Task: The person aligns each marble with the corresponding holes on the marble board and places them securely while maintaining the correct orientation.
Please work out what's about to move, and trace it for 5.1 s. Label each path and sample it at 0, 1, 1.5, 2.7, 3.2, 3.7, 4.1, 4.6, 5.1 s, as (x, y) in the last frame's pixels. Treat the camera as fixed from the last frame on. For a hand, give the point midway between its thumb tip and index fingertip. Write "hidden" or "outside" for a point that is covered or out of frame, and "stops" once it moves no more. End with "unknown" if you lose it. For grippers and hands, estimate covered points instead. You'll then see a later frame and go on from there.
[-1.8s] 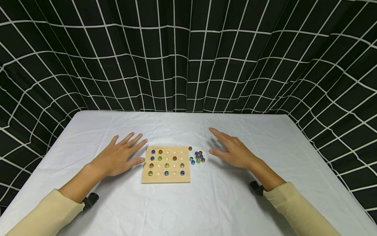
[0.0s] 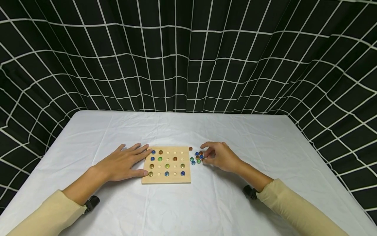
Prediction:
brown glass marble: (204, 161) (203, 158) (197, 154) (184, 150) stops
right hand: (205, 156) (206, 154) (200, 150) (186, 148) (184, 148) (187, 146) (191, 143) (192, 144) (192, 146)

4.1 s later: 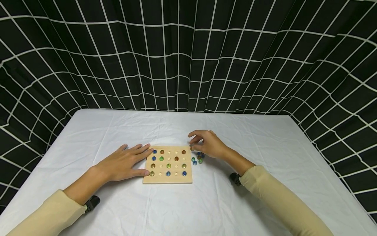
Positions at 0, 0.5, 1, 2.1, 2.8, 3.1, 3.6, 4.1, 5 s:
amber glass marble: (192, 149) (192, 149) (192, 148) (185, 156) stops
right hand: (193, 143) (194, 144) (194, 146) (186, 156) (188, 153) (196, 146) (206, 148) (205, 151) (202, 148)

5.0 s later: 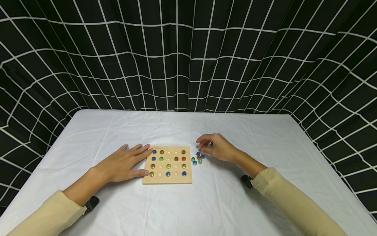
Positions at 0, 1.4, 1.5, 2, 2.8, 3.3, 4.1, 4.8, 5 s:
reddish-brown glass marble: (200, 148) (176, 164) stops
blue glass marble: (203, 157) (203, 157) (203, 157) (203, 157) (203, 157) (203, 157) (201, 155) (188, 161) (183, 165)
right hand: (202, 148) (178, 163) (178, 163) (178, 161) (199, 150) (204, 155) (202, 153) (189, 160) (185, 164)

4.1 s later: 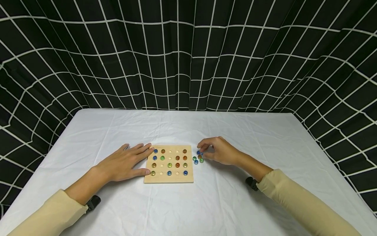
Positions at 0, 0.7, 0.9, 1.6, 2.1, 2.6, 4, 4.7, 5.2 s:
blue glass marble: (203, 154) (189, 161) (184, 164) (177, 171) stops
dark blue glass marble: (199, 153) (199, 153) hidden hidden hidden hidden (198, 152) (189, 147) (182, 147)
right hand: (203, 153) (190, 160) (186, 163) (178, 171) (181, 164) (194, 148) (199, 151) (191, 146) (183, 146)

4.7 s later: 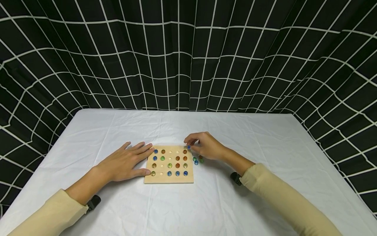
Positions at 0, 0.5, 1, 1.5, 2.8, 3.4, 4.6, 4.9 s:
dark blue glass marble: (189, 147) (182, 147) (177, 149) stops
amber glass marble: hidden hidden hidden hidden (200, 156) (199, 155) (188, 149) (182, 150)
right hand: (191, 146) (184, 146) (179, 149) (181, 148) (201, 156) (200, 156) (190, 149) (184, 150)

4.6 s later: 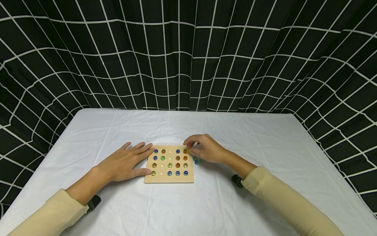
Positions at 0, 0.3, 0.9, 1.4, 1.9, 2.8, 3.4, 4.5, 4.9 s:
amber glass marble: (188, 149) (183, 150) (174, 153) (170, 156) stops
light green glass marble: (202, 160) (202, 160) (202, 160) (202, 160) (202, 160) (202, 160) (202, 160) (193, 149) (187, 148)
right hand: (190, 149) (185, 149) (175, 153) (172, 155) (171, 156) (196, 152) (203, 158) (197, 148) (189, 146)

